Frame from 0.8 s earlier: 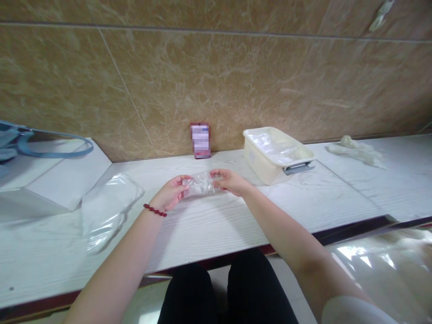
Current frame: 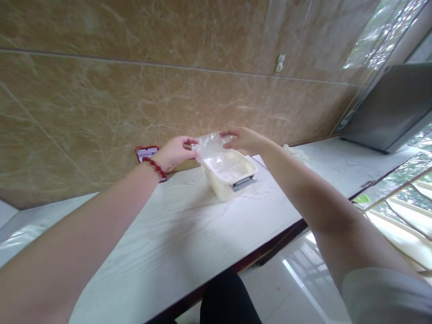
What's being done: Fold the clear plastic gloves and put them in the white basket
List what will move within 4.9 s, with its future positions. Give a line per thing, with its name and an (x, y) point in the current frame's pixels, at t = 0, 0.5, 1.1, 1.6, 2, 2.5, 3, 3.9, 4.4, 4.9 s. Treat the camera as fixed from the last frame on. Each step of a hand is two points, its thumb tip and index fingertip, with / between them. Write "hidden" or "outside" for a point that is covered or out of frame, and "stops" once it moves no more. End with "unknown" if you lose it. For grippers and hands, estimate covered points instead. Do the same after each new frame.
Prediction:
clear plastic glove: (210, 146) (218, 149) (217, 154) (218, 154) (219, 157) (218, 155) (221, 160) (215, 156) (215, 156) hidden
left hand: (199, 155)/(199, 145) (208, 156)/(209, 147) (210, 160)/(208, 154) (206, 159)/(205, 155) (210, 158)/(212, 155) (209, 152)/(209, 149) (216, 159)/(222, 158) (205, 156)/(205, 154) (198, 156)/(198, 153) (158, 204)/(160, 202)
right hand: (224, 148)/(218, 137) (228, 150)/(223, 141) (227, 155)/(221, 147) (231, 154)/(227, 148) (222, 149)/(220, 143) (224, 156)/(223, 152) (224, 155)/(221, 146) (234, 149)/(232, 145) (253, 151)/(250, 151) (265, 162)/(260, 160)

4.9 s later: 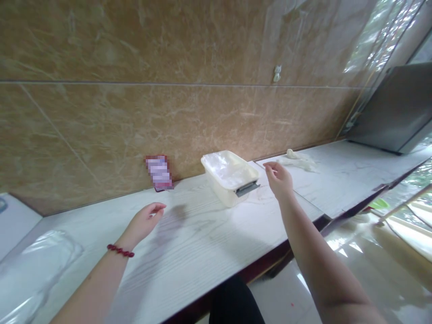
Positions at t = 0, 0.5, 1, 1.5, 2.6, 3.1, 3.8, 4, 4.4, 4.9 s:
clear plastic glove: hidden hidden hidden hidden hidden (15, 291) (2, 305) outside outside outside
left hand: (166, 210)/(167, 208) (155, 220)/(158, 218) (146, 228)/(149, 222) (121, 234)/(123, 225) (46, 272)/(55, 272) (40, 268)/(32, 279) (15, 276)/(20, 275) outside/(3, 282) (5, 280)/(5, 281) outside
right hand: (267, 167)/(262, 166) (223, 173)/(218, 172) (147, 219)/(145, 221) (151, 222)/(148, 223) (150, 223)/(147, 224) (133, 233)/(130, 233) (21, 270)/(27, 266) (33, 266)/(36, 266) (24, 270)/(25, 263) (47, 265)/(47, 262)

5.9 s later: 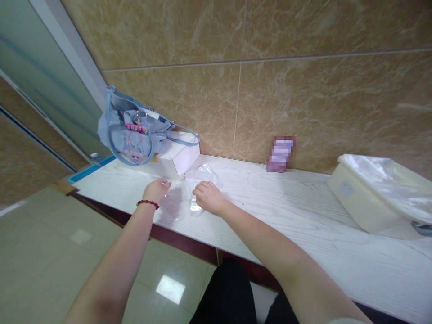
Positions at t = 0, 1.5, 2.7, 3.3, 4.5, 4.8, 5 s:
clear plastic glove: (173, 202) (163, 195) (291, 160) (287, 179) (270, 203) (266, 200) (267, 200)
left hand: (171, 183)/(168, 186) (175, 163)/(173, 160) (281, 130)/(277, 127) (274, 167)/(266, 164) (247, 188)/(245, 185) (244, 180)/(242, 178) (244, 184)/(239, 182)
right hand: (197, 198)/(195, 195) (199, 175)/(195, 147) (310, 138)/(311, 139) (314, 175)/(312, 172) (305, 206)/(296, 206) (282, 192)/(275, 189) (267, 204)/(262, 196)

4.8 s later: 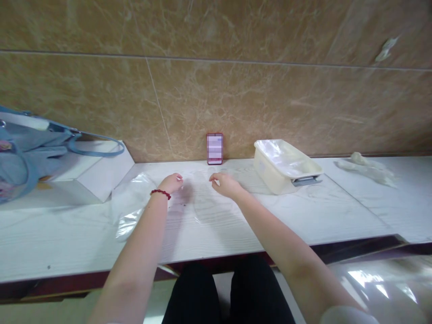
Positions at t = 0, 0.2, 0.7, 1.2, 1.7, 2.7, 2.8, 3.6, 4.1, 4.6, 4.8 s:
clear plastic glove: (206, 194) (207, 194) (205, 195) (205, 193) (207, 194) (210, 195) (210, 195) (211, 195) (212, 195) (216, 194) (217, 193)
left hand: (183, 181)/(183, 180) (184, 185)/(181, 184) (183, 187)/(183, 190) (197, 183)/(196, 183) (198, 184)/(198, 182) (198, 204)/(198, 188) (197, 205)/(198, 188) (203, 198)/(203, 190) (197, 203)/(198, 187) (208, 193)/(209, 184) (209, 184)/(210, 180)
right hand: (214, 183)/(209, 182) (204, 199)/(200, 193) (203, 207)/(199, 197) (204, 193)/(202, 181) (209, 192)/(204, 192) (220, 195)/(211, 195) (222, 196)/(210, 195) (221, 193)/(213, 192) (227, 187)/(220, 186) (234, 178)/(238, 178) (234, 177)/(234, 178)

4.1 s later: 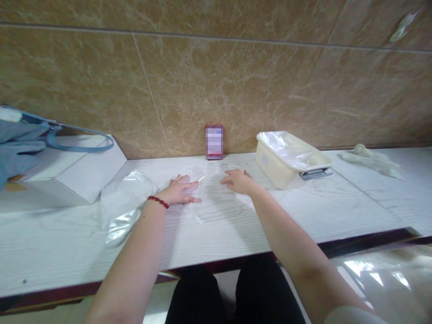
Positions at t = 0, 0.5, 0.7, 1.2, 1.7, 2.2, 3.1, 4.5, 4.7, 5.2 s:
clear plastic glove: (213, 192) (217, 190) (218, 190) (227, 185) (226, 185) (225, 185) (225, 186) (219, 189) (218, 184) (218, 181)
left hand: (197, 201)/(197, 183) (209, 189)/(209, 180) (210, 180)/(210, 176) (229, 165)/(229, 169) (224, 177)/(222, 177) (220, 179)/(221, 176) (218, 177)/(222, 174) (201, 207)/(202, 206) (202, 190)/(201, 190) (203, 172)/(201, 173)
right hand: (229, 183)/(221, 182) (236, 174)/(240, 173) (235, 173)/(236, 173) (233, 175)/(230, 173) (237, 175)/(233, 175) (234, 181)/(229, 177) (233, 184)/(229, 177) (235, 188)/(229, 182) (236, 182)/(229, 181) (238, 187)/(234, 180)

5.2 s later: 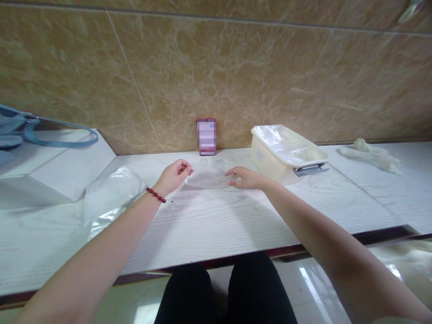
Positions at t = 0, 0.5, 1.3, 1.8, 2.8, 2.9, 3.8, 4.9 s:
clear plastic glove: (208, 177) (205, 168) (203, 168) (203, 169) (211, 168) (212, 167) (214, 169) (202, 177)
left hand: (191, 168)/(190, 169) (191, 157)/(190, 156) (187, 164)/(188, 160) (184, 157)/(182, 155) unknown
right hand: (229, 184)/(225, 176) (222, 161)/(222, 163) (218, 162)/(220, 158) (217, 162)/(220, 158) (226, 159)/(225, 157) (227, 160)/(227, 160) (223, 169)/(225, 171) (214, 172)/(212, 175)

